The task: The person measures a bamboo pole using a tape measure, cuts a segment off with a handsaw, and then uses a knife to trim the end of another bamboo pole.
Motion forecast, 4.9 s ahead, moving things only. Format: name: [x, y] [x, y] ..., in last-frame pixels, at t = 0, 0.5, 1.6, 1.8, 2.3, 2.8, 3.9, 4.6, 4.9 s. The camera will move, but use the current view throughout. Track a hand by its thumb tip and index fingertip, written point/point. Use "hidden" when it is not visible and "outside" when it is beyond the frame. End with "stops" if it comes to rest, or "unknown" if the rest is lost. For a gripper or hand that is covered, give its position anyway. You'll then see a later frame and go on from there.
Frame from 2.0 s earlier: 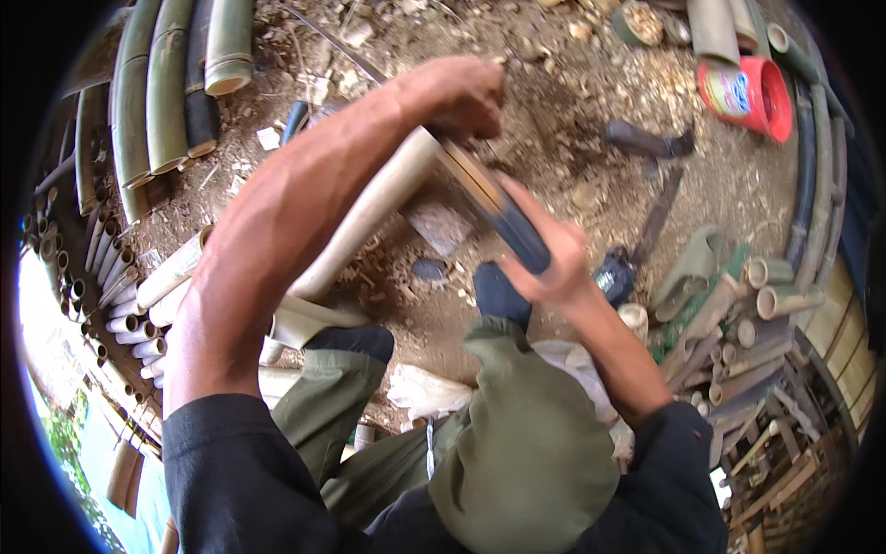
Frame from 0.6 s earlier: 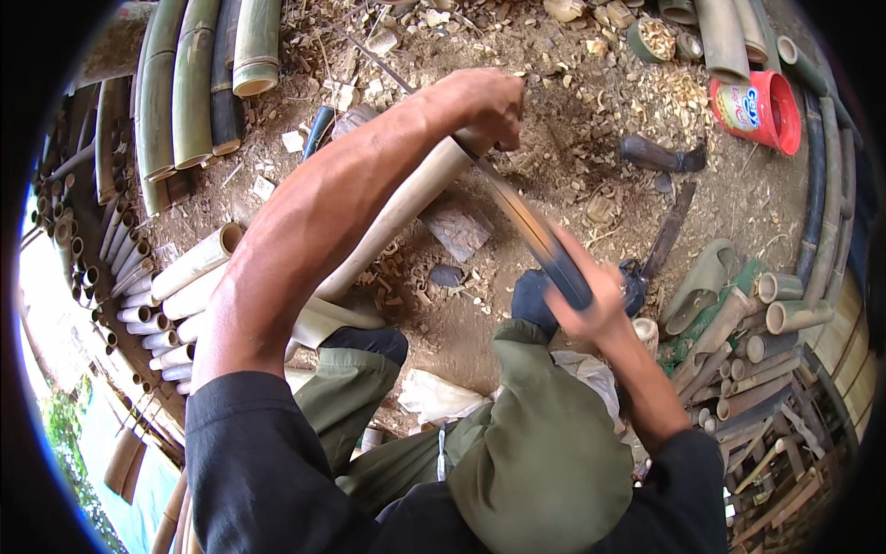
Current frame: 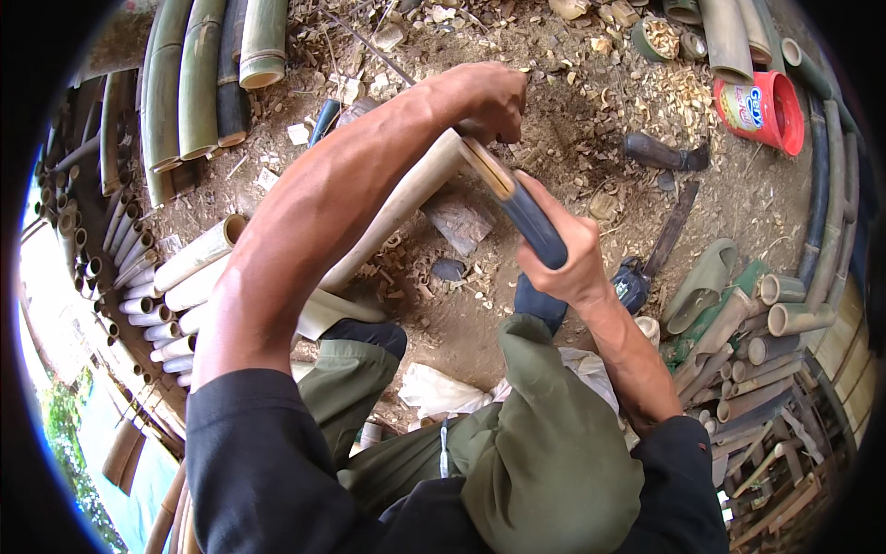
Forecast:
pale peeled bamboo tube: [396, 208] [387, 203] [349, 233] [344, 242] [313, 278] [250, 215] [364, 310] stops
handsaw with wooden handle: [446, 119] [455, 131] [759, 225] [769, 226] [763, 232] stops
machete with dark handle: [671, 230] [671, 230] [671, 230] [671, 230] [671, 230] [671, 230] [714, 266] [412, 213] [441, 217]
brown wooden block: [454, 217] [454, 217] [454, 217] [454, 217] [396, 177] [465, 246] stops
left hand: [497, 135]/[489, 133] [493, 123]/[486, 122] [287, 325]/[298, 318] [304, 293]/[339, 287] [242, 330]/[258, 305] [277, 310]/[220, 258] [439, 299]/[416, 247] [434, 314]/[414, 260] [432, 315]/[414, 262]
right hand: [544, 264]/[543, 197] [551, 272]/[550, 206] [723, 277]/[747, 253] [710, 263]/[728, 235] [470, 249]/[485, 179] [520, 288]/[544, 252] [677, 304]/[690, 291] [496, 303]/[505, 262] [504, 283]/[518, 245]

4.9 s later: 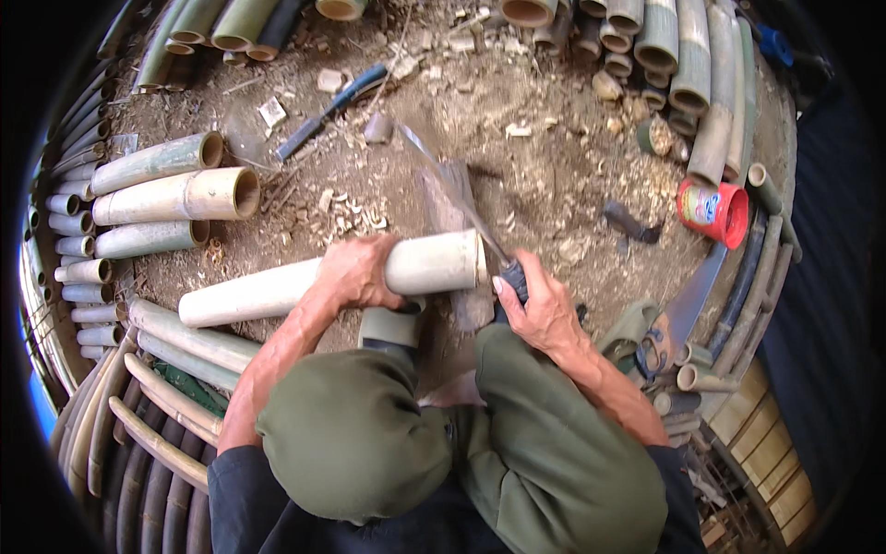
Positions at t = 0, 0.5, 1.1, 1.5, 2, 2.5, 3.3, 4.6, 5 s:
machete with dark handle: [461, 205] [456, 166] [462, 195] [458, 188] [460, 172] [464, 207] [433, 178] [469, 208] [468, 203]
left hand: [397, 301]/[391, 246] [397, 297]/[387, 249] [396, 302]/[390, 248] [399, 296]/[391, 240] [400, 297]/[392, 239] [395, 283]/[390, 233] [385, 296]/[381, 245] [393, 295]/[387, 239] [379, 275]/[386, 236]

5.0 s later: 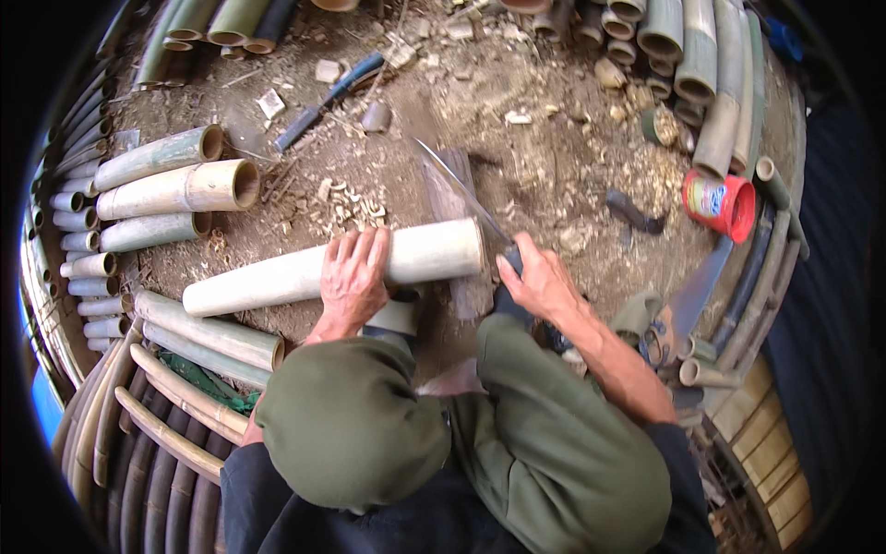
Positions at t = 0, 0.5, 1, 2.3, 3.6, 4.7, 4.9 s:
machete with dark handle: [467, 195] [460, 203] [465, 195] [474, 157] [469, 143] [470, 206] [459, 151]
left hand: [378, 268]/[384, 230] [383, 289]/[382, 228] [375, 295]/[374, 239] [367, 273]/[371, 234] [374, 292]/[368, 234] stops

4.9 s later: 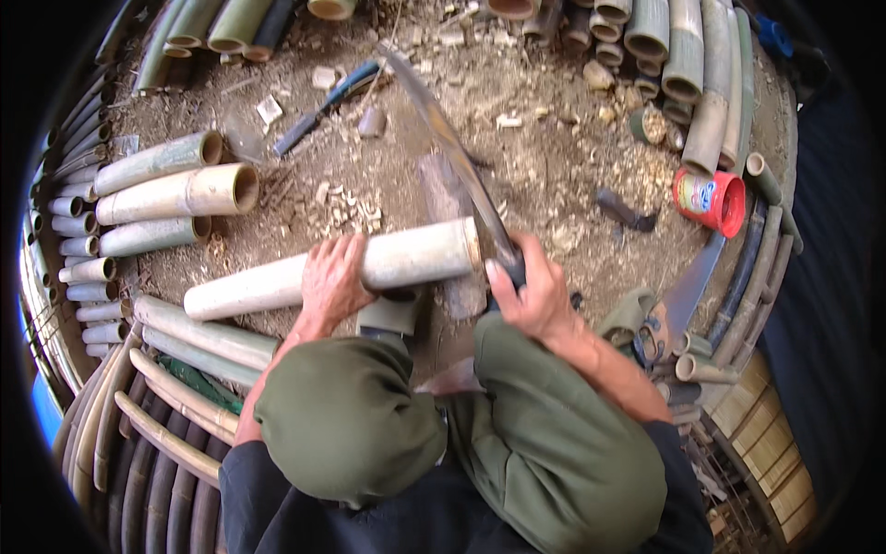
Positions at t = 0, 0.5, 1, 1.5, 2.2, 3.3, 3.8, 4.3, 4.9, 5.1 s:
pale peeled bamboo tube: [332, 271] [335, 275] [334, 277] [334, 277] [337, 275] [334, 277] [325, 281] [205, 292] [157, 294] [157, 294]
machete with dark handle: [457, 159] [480, 221] [479, 188] [465, 208] [477, 223] [469, 207] [499, 204] [586, 228] [572, 229] [587, 237]
yellowish bamboo tube: [177, 194] [177, 194] [177, 194] [177, 194] [177, 194] [177, 194] [177, 194] [177, 194] [173, 204] [213, 193]
left hand: [372, 293]/[364, 243] [373, 293]/[365, 239] [374, 301]/[368, 245] [374, 299]/[369, 242] [375, 292]/[368, 243] [369, 300]/[366, 244] [370, 291]/[376, 236] [260, 292]/[265, 247] [210, 174]/[224, 198] [232, 200]/[270, 173]
right hand: [494, 273]/[508, 249] [498, 271]/[513, 259] [497, 274]/[511, 253] [498, 264]/[513, 245] [502, 273]/[519, 260] [499, 274]/[513, 256] [515, 265]/[527, 245] [586, 286]/[590, 286] [575, 291]/[578, 293] [580, 293]/[582, 296]

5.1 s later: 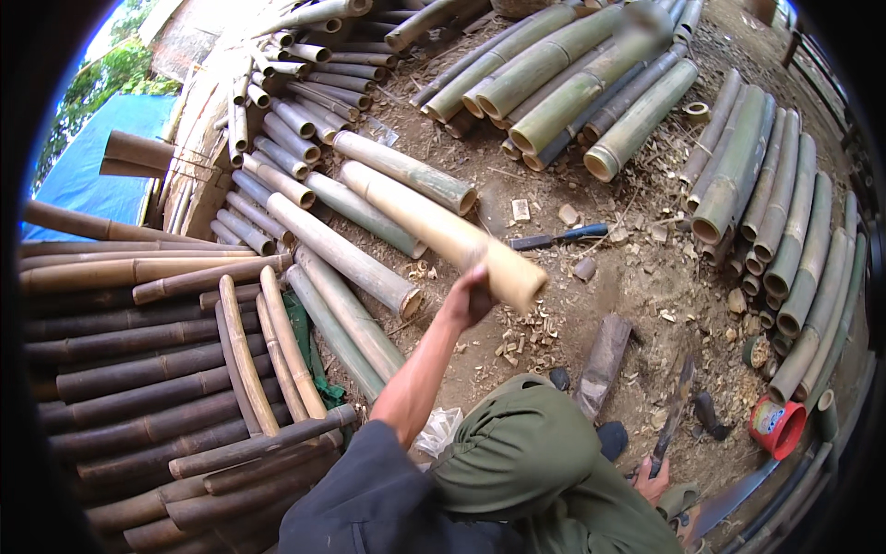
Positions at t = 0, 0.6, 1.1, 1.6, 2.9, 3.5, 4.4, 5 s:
machete with dark handle: [673, 415] [661, 423] [658, 397] [631, 378] [649, 379] [654, 351] [649, 385] [659, 332]
yellowish bamboo tube: [440, 233] [494, 181] [473, 351] [497, 348] [528, 344] stops
left hand: [461, 251]/[485, 250] [476, 287]/[467, 231] [412, 361]/[444, 325] [500, 372]/[538, 329] [528, 373]/[564, 337] [539, 382]/[562, 348] stops
right hand: [647, 456]/[647, 461] [631, 468]/[640, 464] [628, 451]/[640, 441] [588, 422]/[620, 413] [634, 437]/[648, 429] [639, 417]/[654, 410] [639, 422]/[654, 413] [642, 415]/[655, 405]

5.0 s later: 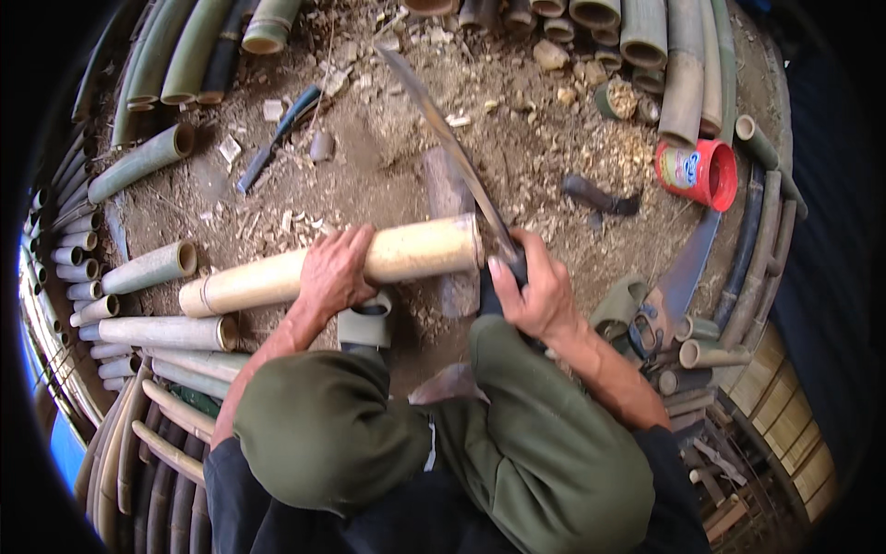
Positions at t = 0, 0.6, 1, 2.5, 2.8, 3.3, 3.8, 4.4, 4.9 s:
machete with dark handle: [454, 152] [472, 208] [475, 205] [469, 156] [456, 160] [459, 183] [492, 142] [470, 204] [477, 147]
left hand: [370, 291]/[370, 238] [364, 269]/[369, 231] [366, 276]/[368, 232] [362, 286]/[363, 233] [354, 278]/[360, 234] [352, 298]/[354, 232] [355, 296]/[357, 236] [342, 281]/[348, 231] [348, 288]/[353, 235]

